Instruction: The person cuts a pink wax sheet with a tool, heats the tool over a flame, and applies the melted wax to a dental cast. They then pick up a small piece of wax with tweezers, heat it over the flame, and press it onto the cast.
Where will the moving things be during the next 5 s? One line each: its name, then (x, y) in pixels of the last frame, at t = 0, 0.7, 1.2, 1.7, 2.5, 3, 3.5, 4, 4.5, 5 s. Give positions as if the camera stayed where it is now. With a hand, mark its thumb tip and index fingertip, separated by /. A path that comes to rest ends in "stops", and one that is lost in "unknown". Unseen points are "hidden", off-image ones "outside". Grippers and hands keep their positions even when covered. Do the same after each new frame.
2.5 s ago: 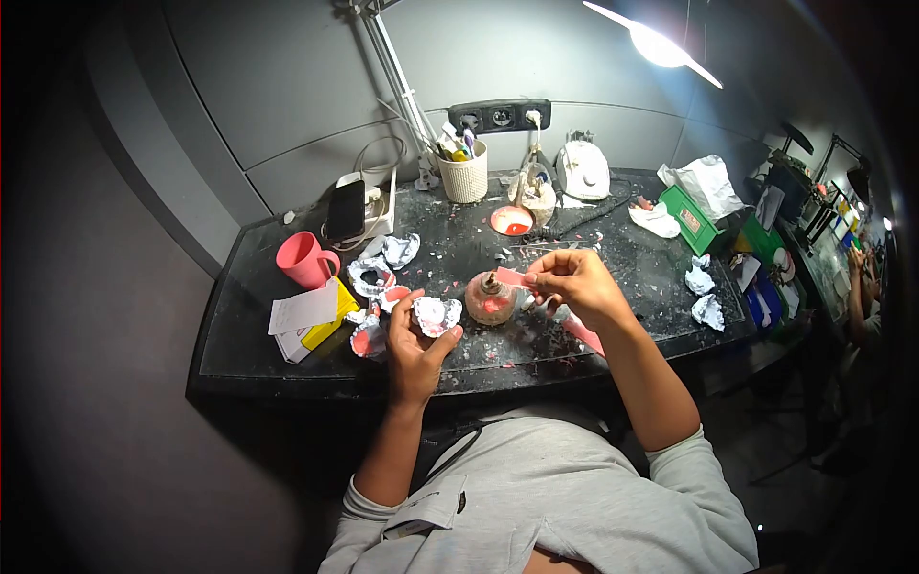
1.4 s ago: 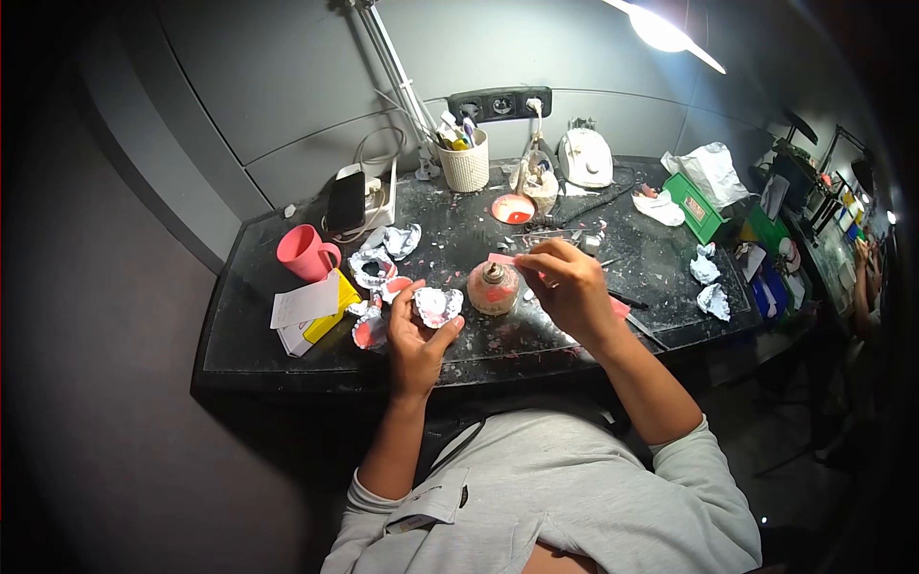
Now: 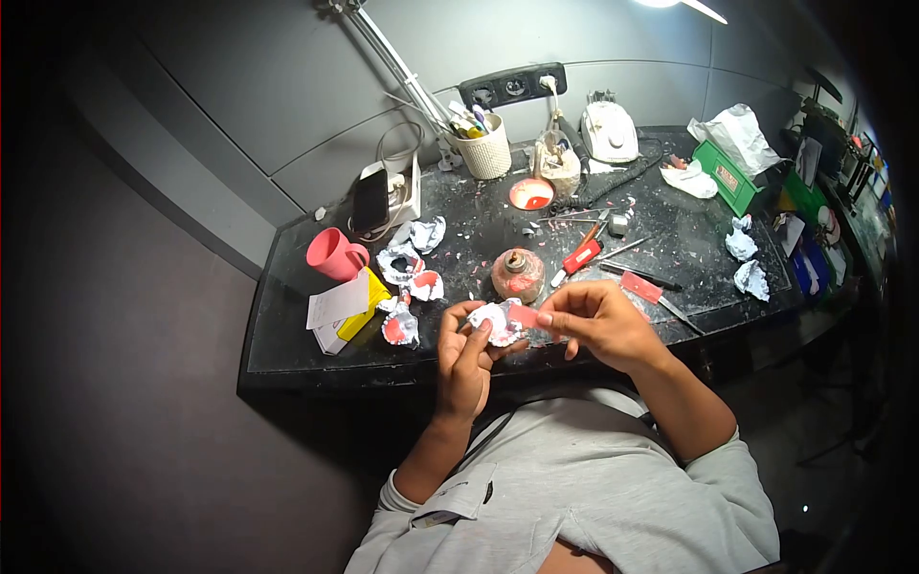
white dental cast: (495, 323) (511, 322) (511, 326) (501, 326) (536, 408) (546, 433) (554, 437) (562, 440) hidden hidden
small pink wax sheet: (524, 316) (518, 339) (520, 339) hidden hidden hidden hidden hidden hidden hidden
left hand: (482, 319)/(482, 304) (516, 334)/(498, 303) (518, 333)/(505, 304) (509, 334)/(505, 305) (543, 390)/(546, 370) (547, 427)/(548, 407) (560, 460)/(569, 443) (547, 430)/(551, 406) (547, 418)/(550, 394) (544, 416)/(547, 392)
right hand: (541, 312)/(538, 317) (528, 333)/(540, 331) (532, 333)/(547, 328) (529, 341)/(536, 310) (566, 449)/(543, 431) (583, 467)/(566, 457) (603, 487)/(592, 490) (593, 495)/(579, 482) (601, 489)/(592, 480) (601, 490)/(592, 480)

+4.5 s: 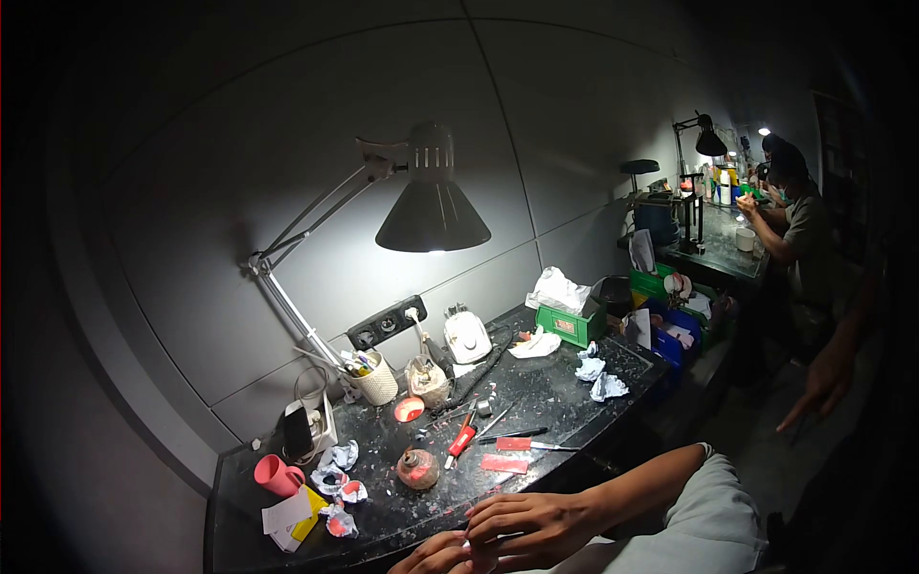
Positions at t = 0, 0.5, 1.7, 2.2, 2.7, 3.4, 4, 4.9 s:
left hand: (468, 552)/(462, 535) (466, 551)/(461, 535) (467, 554)/(463, 539) (473, 544)/(470, 530) (497, 507)/(493, 493) (466, 503)/(460, 492) (454, 500)/(448, 489) (475, 512)/(470, 502)
right hand: (497, 564)/(476, 554) (501, 566)/(482, 558) outside/(483, 564) outside/(490, 570) outside outside/(494, 570) (492, 551)/(468, 538) (484, 504)/(475, 491)

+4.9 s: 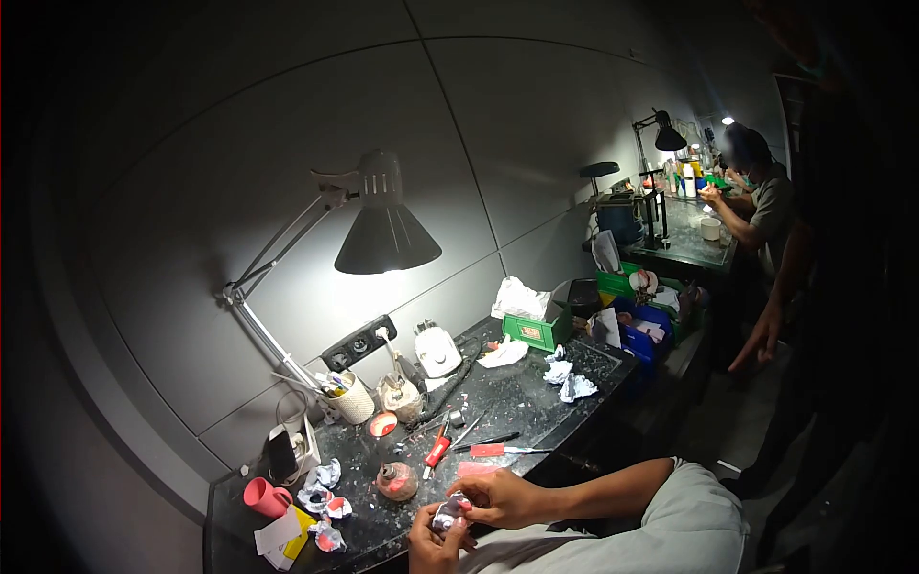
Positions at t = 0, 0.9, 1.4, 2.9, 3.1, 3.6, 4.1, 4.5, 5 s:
white dental cast: (449, 514) (440, 509) (440, 509) (459, 519) (462, 523) (459, 535) (457, 534) (462, 536) (445, 522)
small pink wax sheet: (464, 507) (452, 506) (453, 506) (457, 522) (463, 527) (463, 533) (463, 539) (463, 544) (454, 530)
left hand: (453, 517)/(448, 509) (445, 511)/(440, 513) (446, 511)/(442, 511) (464, 534)/(451, 511) (462, 536)/(453, 519) (469, 547)/(451, 528) (469, 548)/(452, 529) (472, 552)/(453, 530) (454, 537)/(444, 524)
right hand: (460, 509)/(450, 497) (457, 511)/(441, 495) (449, 502)/(444, 497) (474, 527)/(456, 510) (475, 536)/(457, 517) (471, 545)/(453, 533) (471, 548)/(452, 535) (476, 550)/(455, 534) (469, 541)/(442, 517)

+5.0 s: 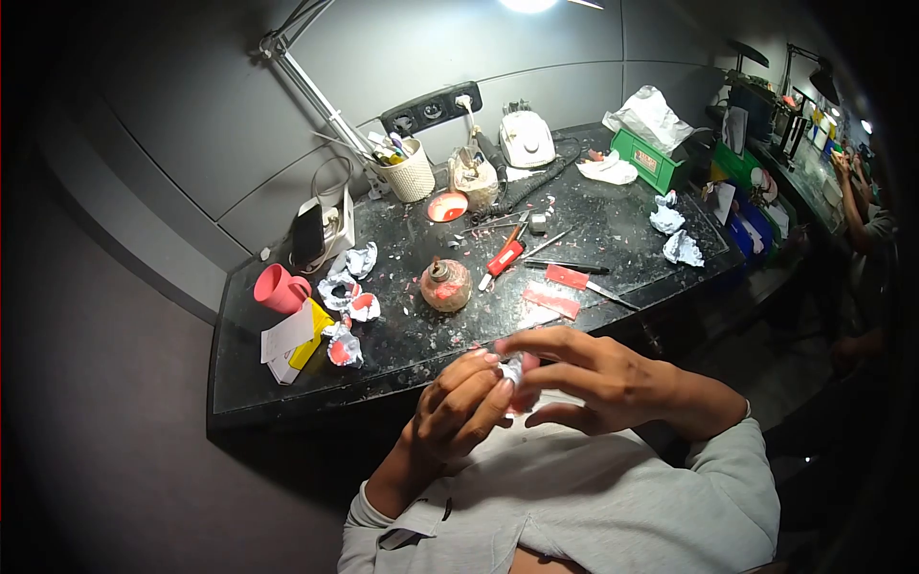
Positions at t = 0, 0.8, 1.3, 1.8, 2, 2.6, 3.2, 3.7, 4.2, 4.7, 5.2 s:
white dental cast: (514, 380) (507, 365) (499, 359) (499, 355) (506, 351) (503, 338) (500, 345) (491, 334) (495, 332) (497, 330) (500, 325)
small pink wax sheet: (523, 395) (528, 365) (499, 356) (503, 354) (507, 349) (504, 341) (500, 333) (497, 329) (503, 328) (509, 323) (510, 319)
flat steel scalpel: (610, 296) (610, 296) (610, 296) (611, 290) (608, 285) (588, 278) (553, 268) (537, 266) (565, 264) (559, 310) (559, 321)
left hand: (514, 398)/(514, 382) (512, 377)/(491, 318) (502, 360)/(507, 351) (505, 342)/(508, 326) (513, 340)/(520, 316) (510, 329)/(516, 311) (501, 332)/(519, 312) (494, 328)/(514, 307) (501, 331)/(518, 310) (504, 328)/(510, 298) (502, 326)/(508, 290)
right hand: (537, 416)/(520, 378) (539, 368)/(519, 335) (559, 346)/(559, 316) (623, 296)/(621, 288) (628, 293)/(626, 285) (667, 256)/(669, 255) (551, 296)/(559, 279) (542, 312)/(539, 294) (553, 320)/(545, 306) (544, 344)/(528, 324) (542, 346)/(525, 326)

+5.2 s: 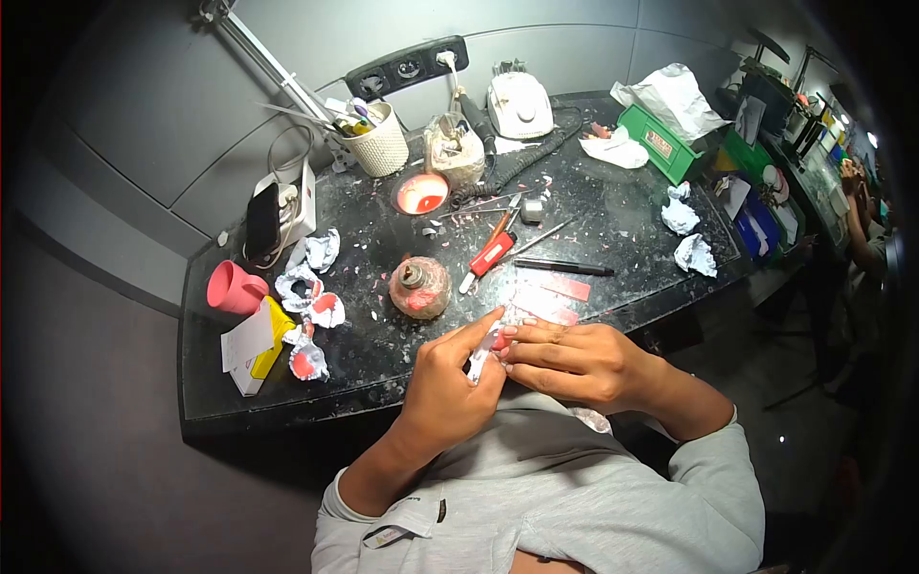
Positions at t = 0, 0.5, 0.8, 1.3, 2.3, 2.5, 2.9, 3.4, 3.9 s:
small pink wax sheet: (500, 343) (497, 338) (492, 341) (489, 354) (499, 357) (498, 361) (500, 374) (479, 362) (481, 366)
flat steel scalpel: (574, 409) (563, 414) (561, 415) (576, 418) (540, 384) (523, 377) (529, 373) (555, 305) (526, 355)
left hand: (490, 353)/(498, 305) (485, 350)/(492, 308) (484, 345)/(497, 308) (485, 357)/(506, 325) (498, 366)/(512, 341) (498, 356)/(506, 345) (495, 358)/(503, 348) (488, 343)/(495, 327) (485, 341)/(489, 321)
right hand: (538, 383)/(519, 362) (533, 378)/(515, 356) (529, 374)/(513, 356) (526, 380)/(513, 362) (523, 353)/(512, 331) (515, 356)/(509, 339) (536, 350)/(531, 343) (566, 293)/(558, 272) (512, 361)/(508, 328)

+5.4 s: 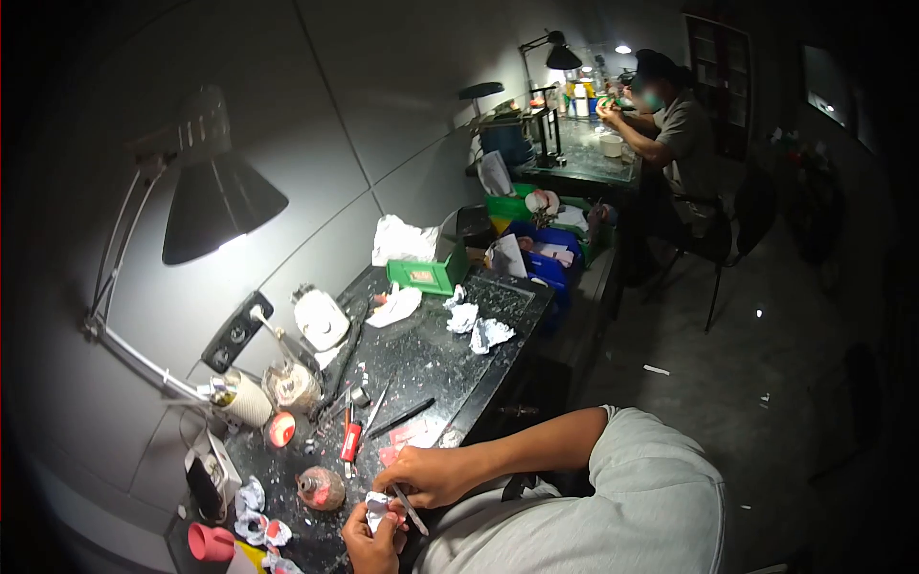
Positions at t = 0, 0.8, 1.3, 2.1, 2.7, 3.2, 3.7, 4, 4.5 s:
white dental cast: (383, 512) (377, 508) (330, 529) (302, 512) (256, 478) (255, 484) (257, 486) (255, 487) (255, 478)
small pink wax sheet: (396, 511) (389, 505) (337, 525) (306, 506) (259, 472) (258, 476) (256, 479) (254, 480) (250, 473)
flat steel scalpel: (408, 508) (405, 498) (407, 461) (393, 418) stops
wooden-handled wax knife: (349, 413) (349, 413) (349, 413) (350, 406) (351, 400) (332, 359) (305, 324) (313, 382) (310, 393)
left hand: (390, 507)/(388, 502) (387, 508)/(392, 500) (339, 532)/(337, 516) (307, 507)/(311, 491) (257, 474)/(263, 459) (270, 486)/(260, 464) (274, 492)/(255, 465) (260, 489)/(257, 465) (233, 488)/(241, 459)
right hand: (401, 503)/(388, 495) (382, 499)/(377, 486) (392, 455)/(396, 445) (342, 407)/(337, 411) (350, 401)/(342, 394) (336, 347)/(330, 336) (322, 316)/(314, 313) (305, 357)/(305, 355) (303, 381)/(302, 377)

